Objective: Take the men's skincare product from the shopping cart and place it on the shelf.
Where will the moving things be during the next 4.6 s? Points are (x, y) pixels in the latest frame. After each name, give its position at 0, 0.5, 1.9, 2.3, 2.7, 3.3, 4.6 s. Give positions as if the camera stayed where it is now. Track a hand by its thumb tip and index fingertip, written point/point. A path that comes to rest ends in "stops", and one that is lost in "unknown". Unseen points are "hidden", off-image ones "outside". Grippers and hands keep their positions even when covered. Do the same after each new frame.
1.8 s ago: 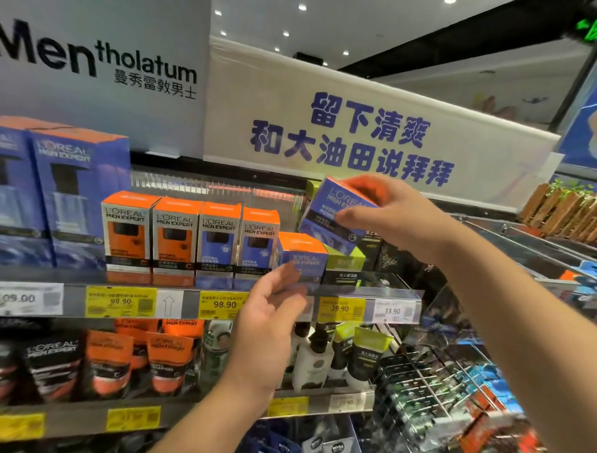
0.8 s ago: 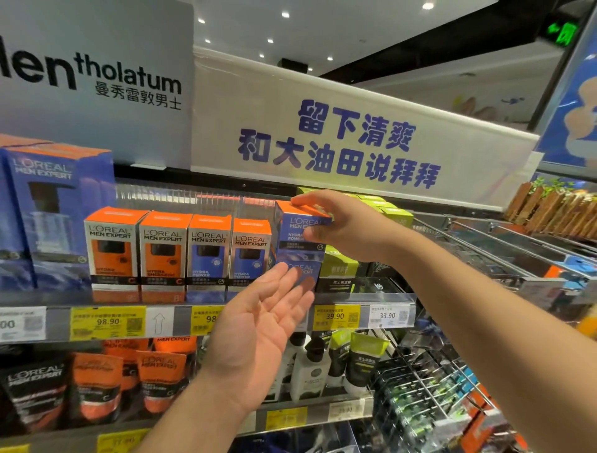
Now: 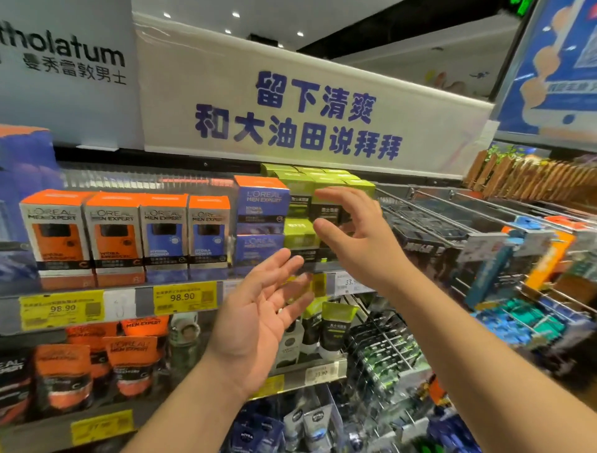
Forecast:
short green and black cream box: hidden outside outside outside outside outside (341, 303)
left hand: (277, 269)/(287, 251) (468, 371)/(468, 353) outside outside outside outside (343, 291)/(318, 252)
right hand: (317, 218)/(312, 190) (508, 381)/(500, 350) outside outside outside outside (366, 290)/(351, 318)

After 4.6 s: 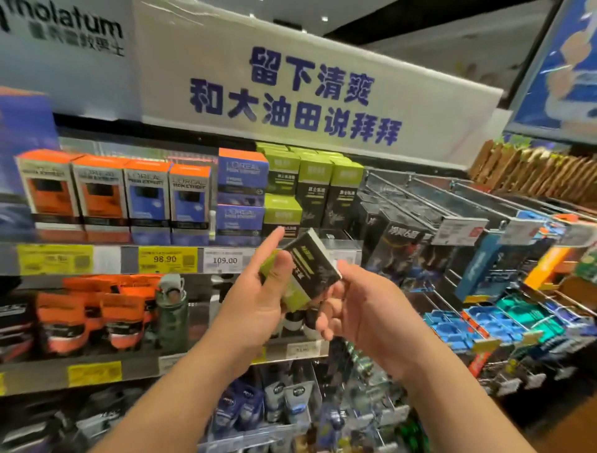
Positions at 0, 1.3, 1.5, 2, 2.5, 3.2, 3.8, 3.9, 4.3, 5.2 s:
short green and black cream box: (300, 270) (315, 249) (311, 225) (298, 179) (292, 185) (289, 185) stops
left hand: (292, 252)/(285, 222) (306, 234)/(297, 221) (287, 230)/(283, 215) (271, 240)/(282, 240) (275, 232)/(288, 236) (271, 210)/(293, 224) (244, 210)/(270, 224) (231, 209)/(262, 224) (220, 203)/(253, 221) (218, 200)/(254, 216)
right hand: (328, 260)/(311, 286) (306, 249)/(298, 226) (317, 231)/(310, 202) (296, 181)/(316, 160) (290, 214)/(294, 191) (288, 209)/(298, 200) (303, 166)/(311, 152) (274, 155)/(279, 137) (246, 171)/(237, 146) (284, 156)/(288, 134)

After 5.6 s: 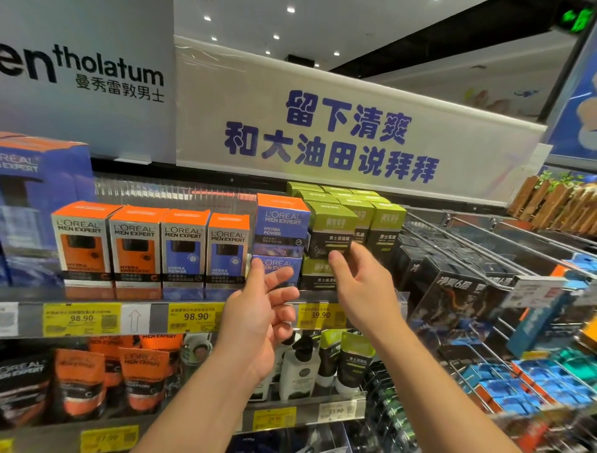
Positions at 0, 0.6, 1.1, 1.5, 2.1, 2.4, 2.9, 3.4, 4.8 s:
left hand: (258, 257)/(295, 272) (263, 260)/(299, 275) (336, 286)/(367, 304) (553, 431)/(554, 445) outside outside outside outside outside
right hand: (330, 250)/(334, 242) (332, 257)/(326, 248) (392, 301)/(389, 279) outside/(567, 428) outside outside outside outside outside

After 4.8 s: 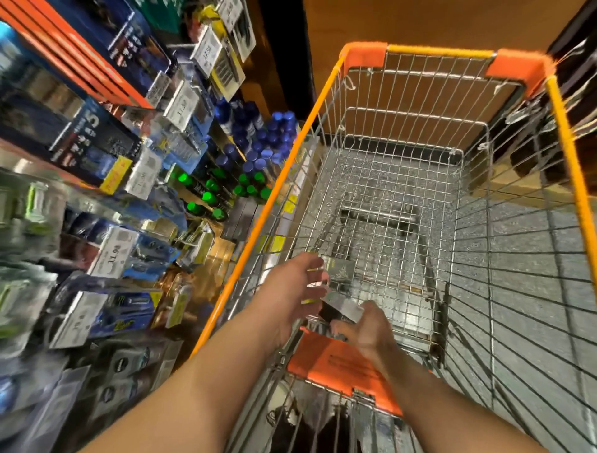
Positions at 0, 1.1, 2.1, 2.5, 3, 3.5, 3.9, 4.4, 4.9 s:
tall green and black lotion box: (338, 306) (167, 292) hidden hidden hidden hidden hidden hidden hidden
left hand: (316, 256)/(328, 265) (100, 199)/(117, 163) unknown
right hand: (337, 328)/(355, 314) (247, 263)/(168, 325) unknown

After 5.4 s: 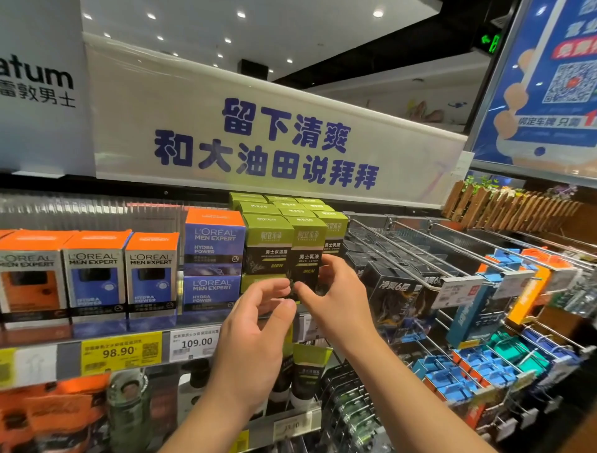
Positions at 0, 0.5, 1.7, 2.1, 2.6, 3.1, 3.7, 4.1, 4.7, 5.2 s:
tall green and black lotion box: hidden hidden outside outside outside outside outside outside outside (447, 372)
left hand: (290, 300)/(291, 280) (365, 347)/(358, 321) outside outside outside outside outside outside outside (422, 391)/(434, 361)
right hand: (297, 282)/(317, 253) (364, 330)/(368, 306) outside outside outside outside outside outside outside (429, 427)/(458, 363)

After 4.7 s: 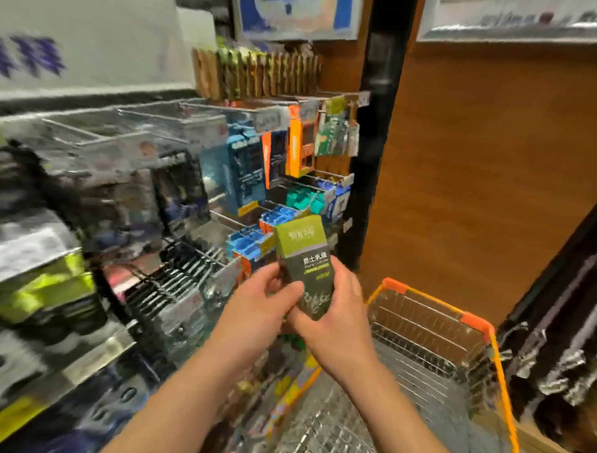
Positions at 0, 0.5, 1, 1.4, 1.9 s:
tall green and black lotion box: (305, 265) (114, 236) outside outside (5, 168)
left hand: (298, 289)/(306, 276) (103, 264)/(108, 232) outside outside outside
right hand: (286, 305)/(321, 254) (97, 291)/(138, 223) outside outside outside/(18, 167)

